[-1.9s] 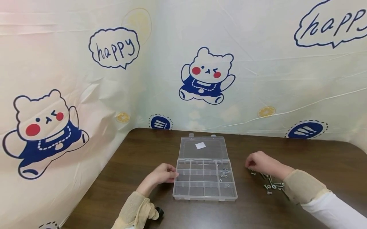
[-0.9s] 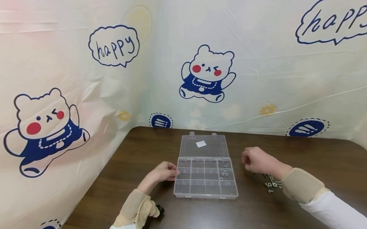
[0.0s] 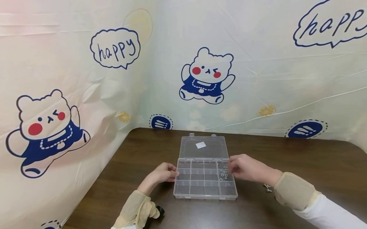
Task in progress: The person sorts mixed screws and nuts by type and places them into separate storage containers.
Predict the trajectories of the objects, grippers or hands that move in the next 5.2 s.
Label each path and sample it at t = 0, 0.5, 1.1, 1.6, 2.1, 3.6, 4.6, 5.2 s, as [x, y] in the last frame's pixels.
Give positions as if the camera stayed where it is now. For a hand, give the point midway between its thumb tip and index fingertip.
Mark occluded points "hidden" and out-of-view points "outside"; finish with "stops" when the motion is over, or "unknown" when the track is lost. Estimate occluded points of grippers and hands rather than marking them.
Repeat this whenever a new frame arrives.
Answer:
small silver hex nut: hidden hidden [251, 169] [250, 167] [242, 163] [228, 176] stops
silver hex nut: hidden hidden hidden hidden hidden [256, 170] [254, 168] [244, 157]
right hand: [227, 173] [241, 168] [248, 171] [247, 168] [238, 165] [241, 162] [250, 171] [239, 159]

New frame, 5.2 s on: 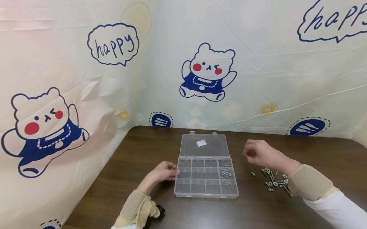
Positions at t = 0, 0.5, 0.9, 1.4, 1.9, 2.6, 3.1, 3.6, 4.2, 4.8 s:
silver hex nut: [245, 155] [233, 162] [228, 167] [228, 170] hidden hidden hidden hidden hidden hidden
silver hex nut: [270, 184] [270, 184] hidden hidden hidden [266, 182] [261, 174] [247, 165] [229, 165] [225, 179]
right hand: [241, 158] [229, 165] [225, 170] [237, 171] [256, 178] [264, 185] [257, 177] [242, 169] [226, 168] [231, 171]

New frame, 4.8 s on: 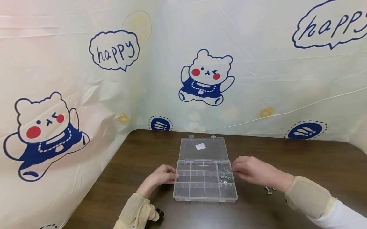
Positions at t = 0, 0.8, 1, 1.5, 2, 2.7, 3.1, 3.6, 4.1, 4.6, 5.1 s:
silver hex nut: [274, 188] [274, 188] [273, 187] [270, 186] [261, 176] [227, 170] [225, 173] [228, 184] stops
right hand: [230, 173] [262, 182] [265, 186] [265, 189] [257, 179] [223, 172] [223, 176] [246, 175] [266, 185] [273, 189] [273, 189]

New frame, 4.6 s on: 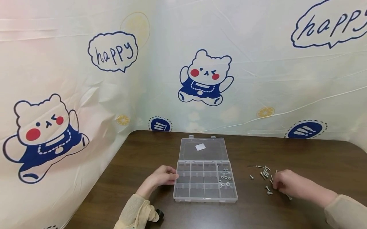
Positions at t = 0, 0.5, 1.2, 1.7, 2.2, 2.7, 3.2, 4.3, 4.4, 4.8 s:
silver hex nut: [276, 188] [274, 187] [262, 172] [232, 168] [226, 175] [225, 180] [225, 180] hidden hidden hidden
right hand: [273, 189] [273, 189] [258, 174] [230, 171] [224, 176] [227, 175] [243, 169] [260, 175] [260, 174] [258, 173]

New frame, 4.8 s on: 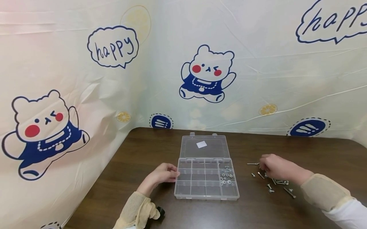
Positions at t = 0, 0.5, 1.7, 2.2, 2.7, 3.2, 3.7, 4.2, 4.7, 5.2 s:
small silver hex nut: [261, 167] [244, 162] [227, 174] hidden hidden hidden hidden hidden hidden hidden
silver hex nut: hidden hidden hidden [285, 177] [285, 177] [282, 176] [281, 175] [263, 160] [233, 162] [228, 169]
right hand: [260, 171] [241, 165] [245, 171] [268, 167] [281, 177] [280, 179] [278, 176] [258, 162] [229, 165] [227, 171]

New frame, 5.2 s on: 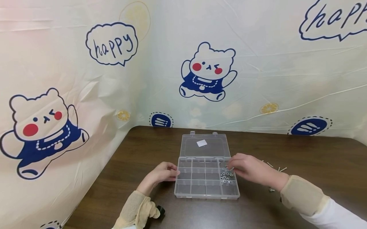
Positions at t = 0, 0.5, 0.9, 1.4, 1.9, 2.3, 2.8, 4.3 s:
short silver screw: hidden hidden [252, 173] [249, 176] [237, 178] [232, 182] [233, 193] [233, 193]
short silver screw: [272, 190] [272, 190] [272, 190] hidden hidden hidden hidden [262, 189]
right hand: [227, 170] [243, 172] [246, 175] [244, 178] [233, 179] [228, 185] [236, 187] [255, 190]

